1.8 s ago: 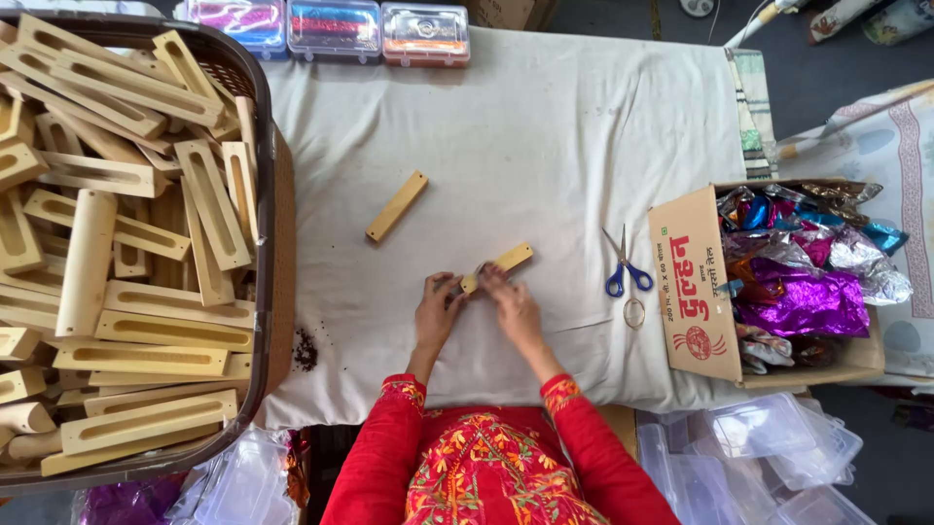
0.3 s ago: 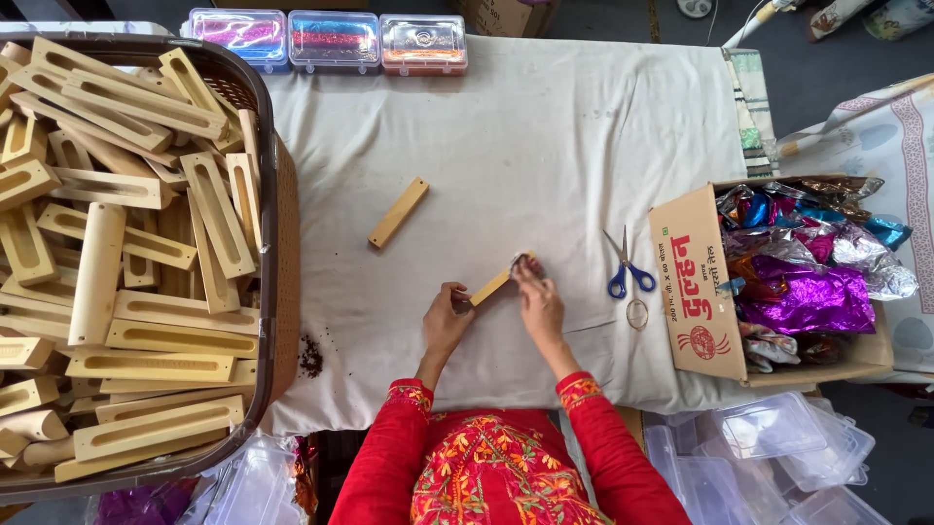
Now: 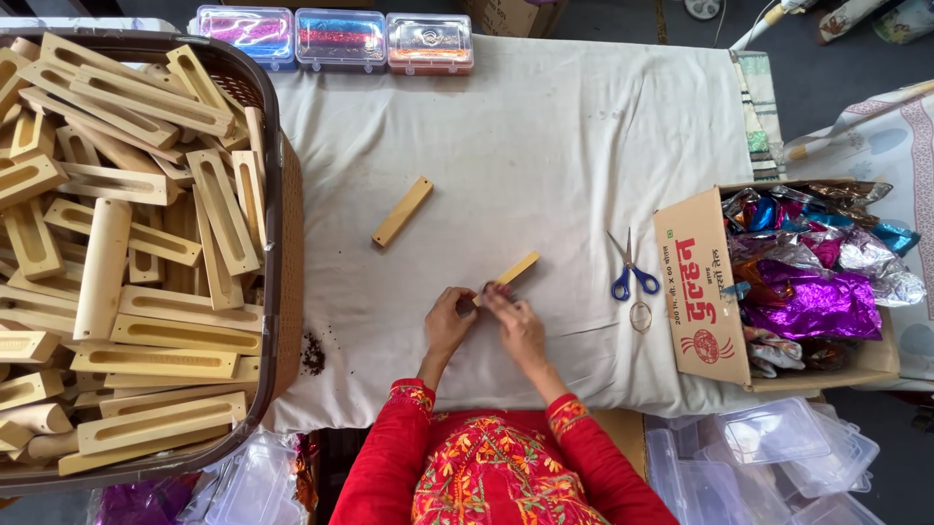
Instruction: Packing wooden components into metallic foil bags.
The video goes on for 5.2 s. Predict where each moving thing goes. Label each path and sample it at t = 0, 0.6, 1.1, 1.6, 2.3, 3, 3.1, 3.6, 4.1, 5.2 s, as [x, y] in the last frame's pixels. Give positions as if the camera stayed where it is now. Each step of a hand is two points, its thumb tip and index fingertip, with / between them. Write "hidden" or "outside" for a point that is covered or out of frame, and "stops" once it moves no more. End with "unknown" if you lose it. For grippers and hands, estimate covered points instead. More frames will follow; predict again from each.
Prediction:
smooth wooden piece with end holes: [403, 211] [403, 211] [403, 211] [403, 211] [403, 211] [403, 211] [403, 211] [414, 205] [506, 268] [497, 287]
crumpled patterned cloth rag: [495, 292] [497, 292] [514, 287] [519, 285] [476, 290] [614, 255] [623, 268] stops
left hand: [475, 309]/[472, 296] [476, 311]/[474, 298] [482, 309]/[480, 295] [480, 309]/[474, 289] [473, 306]/[466, 289] [473, 303]/[468, 284] [475, 301]/[465, 276] [405, 237]/[391, 217] [474, 293]/[476, 270] [460, 296]/[450, 274]
right hand: [502, 317]/[483, 300] [511, 322]/[487, 297] [515, 298]/[510, 282] [526, 292]/[518, 278] [492, 312]/[478, 288] [586, 262]/[601, 228] [545, 276]/[554, 242] [517, 289]/[517, 261] [518, 288]/[533, 244] [528, 288]/[524, 270]

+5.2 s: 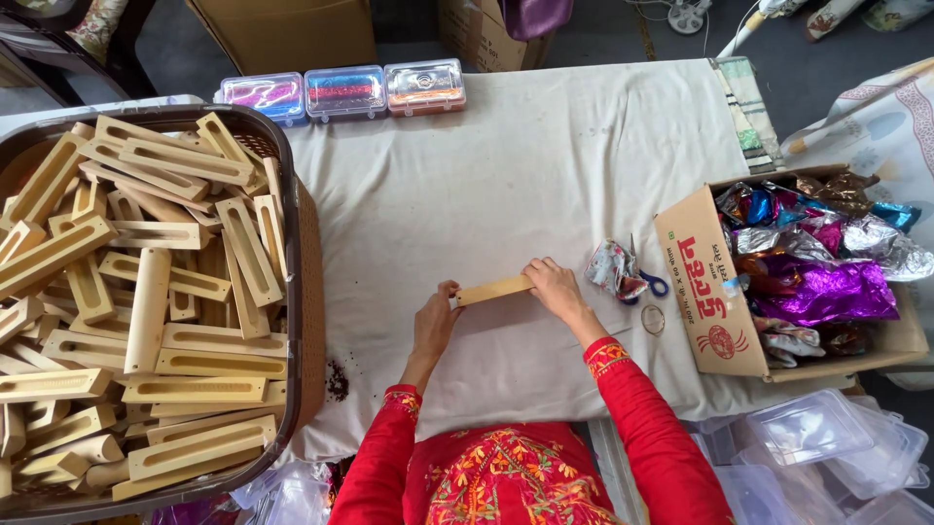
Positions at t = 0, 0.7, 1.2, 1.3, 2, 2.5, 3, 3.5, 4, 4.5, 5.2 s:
purple and silver foil bag: [829, 292] [829, 292] [829, 292] [829, 292] [829, 292] [829, 292] [829, 292] [789, 281] [805, 288] [829, 284] [607, 323]
left hand: [465, 305]/[453, 285] [461, 311]/[452, 286] [463, 315]/[456, 291] [463, 316]/[457, 289] [445, 315]/[436, 290] [428, 329]/[388, 300] [455, 343]/[397, 312] [508, 372]/[466, 329] [610, 356]/[602, 304] [603, 362]/[601, 312] [565, 328]/[566, 312]
right hand: [530, 292]/[525, 275] [527, 296]/[521, 279] [526, 297]/[521, 278] [527, 297]/[520, 273] [520, 295]/[516, 254] [557, 357]/[580, 305] [824, 298]/[859, 290] [774, 293]/[779, 293] [761, 312]/[768, 311] [838, 310]/[842, 308] [607, 365]/[606, 338]

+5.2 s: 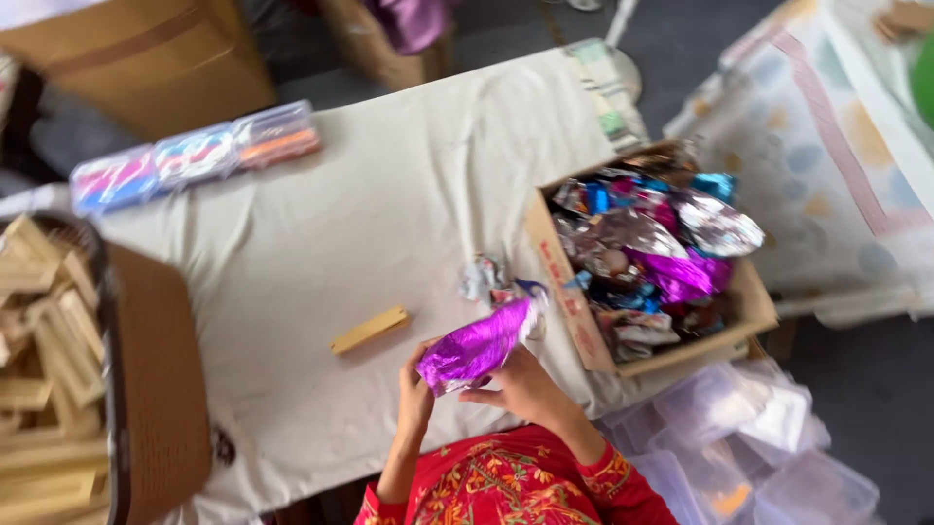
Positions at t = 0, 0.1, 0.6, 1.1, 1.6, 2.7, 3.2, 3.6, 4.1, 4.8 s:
purple and silver foil bag: [479, 347] [465, 351] [465, 347] [461, 393] [463, 363] [413, 356] [345, 403] [324, 445] [368, 412] [389, 387]
left hand: [443, 358]/[448, 340] [434, 354]/[439, 340] [429, 349]/[423, 339] [451, 331]/[437, 313] [400, 314]/[400, 317] [352, 373]/[348, 365] [319, 373]/[314, 357] [317, 397]/[317, 369] [357, 390]/[357, 382] [349, 356]/[342, 354]
right hand: [469, 393]/[466, 365] [482, 371]/[488, 347] [495, 306]/[501, 290] [467, 363]/[450, 321] [507, 340]/[500, 332] [474, 313]/[473, 309] [389, 342]/[394, 317] [356, 379]/[362, 372] [409, 336]/[416, 330] [428, 318]/[444, 293]

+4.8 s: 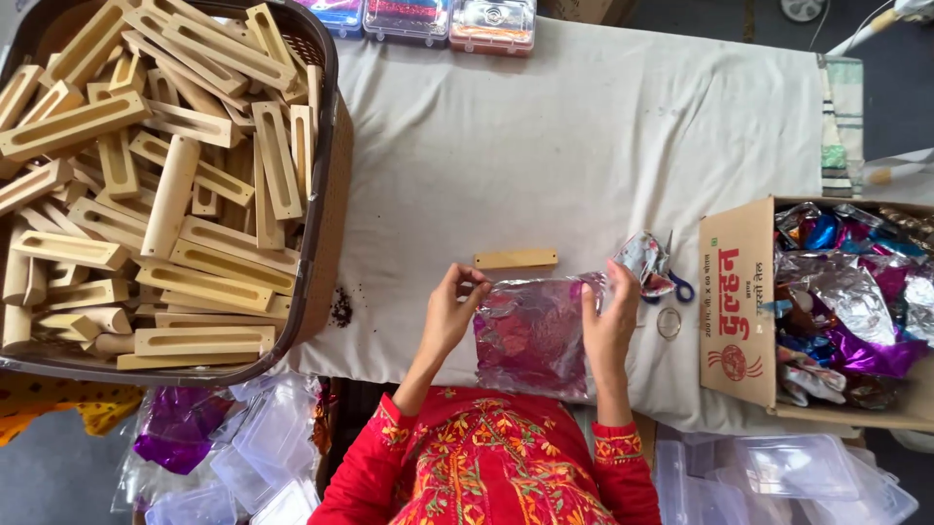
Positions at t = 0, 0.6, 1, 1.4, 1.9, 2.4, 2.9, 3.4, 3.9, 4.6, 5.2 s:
smooth wooden piece with end holes: [515, 258] [515, 258] [515, 258] [515, 258] [515, 258] [515, 258] [519, 257] [545, 269] [518, 297] [515, 303] [517, 307]
purple and silver foil bag: [536, 337] [527, 349] [520, 350] [524, 334] [523, 320] [520, 314] [471, 303] [482, 306] [523, 262] stops
left hand: [487, 285]/[479, 280] [527, 302]/[521, 272] [520, 303]/[520, 290] [517, 296]/[517, 286] [521, 279]/[511, 257] [481, 291]/[481, 281] [446, 315]/[422, 296] [464, 315]/[439, 288] [503, 278]/[480, 242] [492, 269]/[481, 243] [499, 318]/[502, 292]
right hand: [584, 284]/[609, 266] [563, 291]/[565, 299] [546, 294]/[546, 292] [543, 288]/[541, 288] [541, 264]/[542, 271] [548, 263]/[548, 250] [537, 277]/[529, 240] [552, 284]/[553, 261] [533, 314]/[535, 291] [526, 317]/[533, 293] [519, 324]/[523, 295]

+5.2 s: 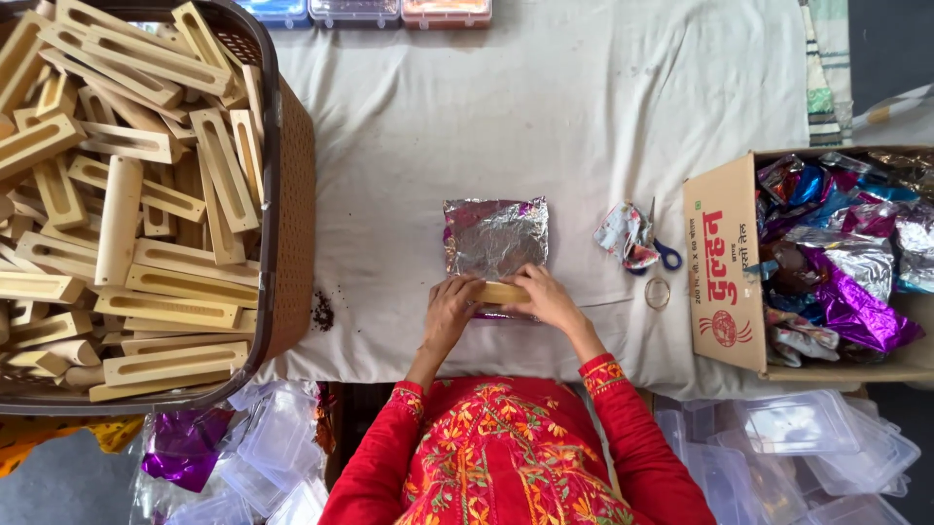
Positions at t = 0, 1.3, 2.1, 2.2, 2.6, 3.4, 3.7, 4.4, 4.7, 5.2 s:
smooth wooden piece with end holes: [501, 293] [504, 287] [505, 278] [504, 272] hidden hidden hidden hidden hidden hidden
purple and silver foil bag: [496, 248] [505, 268] [501, 247] [498, 244] [495, 235] [497, 239] [496, 241] [502, 255] stops
left hand: [482, 306]/[482, 280] [488, 319]/[493, 312] [494, 290]/[490, 279] [493, 280]/[490, 270] [499, 288]/[496, 268] [493, 285]/[494, 265] [493, 280]/[494, 260] [493, 280]/[494, 257] [485, 288]/[490, 259] [476, 292]/[463, 264]
right hand: [504, 310]/[506, 280] [522, 300]/[514, 275] [512, 291]/[515, 274] [512, 283]/[515, 271] [509, 266]/[515, 260] [521, 286]/[519, 262] [514, 286]/[513, 259] [519, 290]/[518, 256] [522, 290]/[518, 261] [523, 287]/[526, 259]

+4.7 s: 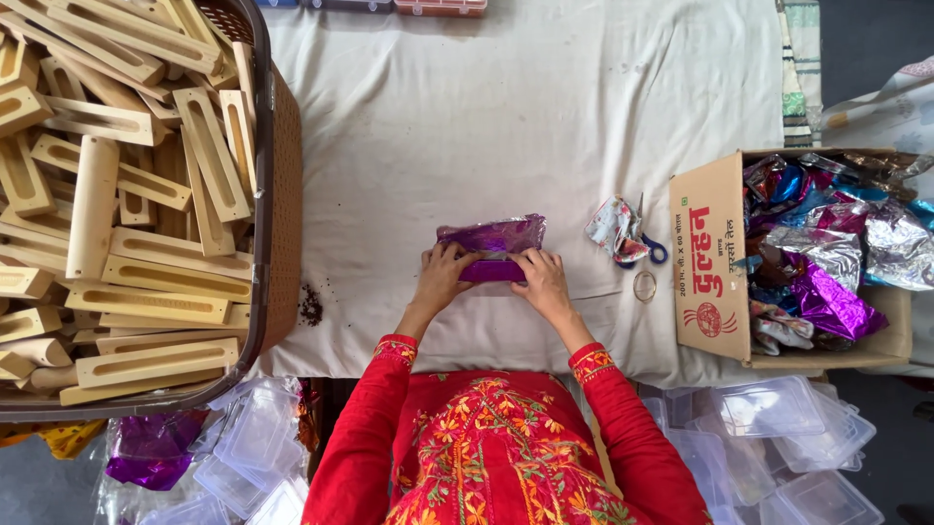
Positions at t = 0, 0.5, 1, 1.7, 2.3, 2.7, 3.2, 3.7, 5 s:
purple and silver foil bag: [492, 248] [488, 250] [490, 264] [490, 252] [486, 257] [486, 258] [491, 255] [489, 261] [407, 201]
left hand: [476, 284]/[481, 254] [467, 287]/[455, 258] [460, 277]/[449, 263] [455, 256]/[444, 256] [449, 256]/[462, 248] [451, 259]/[464, 251] [465, 269]/[479, 254] [471, 259]/[475, 254] [398, 225]/[394, 225]
right hand: [513, 285]/[510, 255] [514, 282]/[517, 253] [518, 274]/[533, 256] [524, 250]/[540, 237] [523, 251]/[514, 239] [509, 271]/[507, 253] [509, 264]/[508, 258] [501, 281]/[504, 255] [528, 271]/[543, 245]

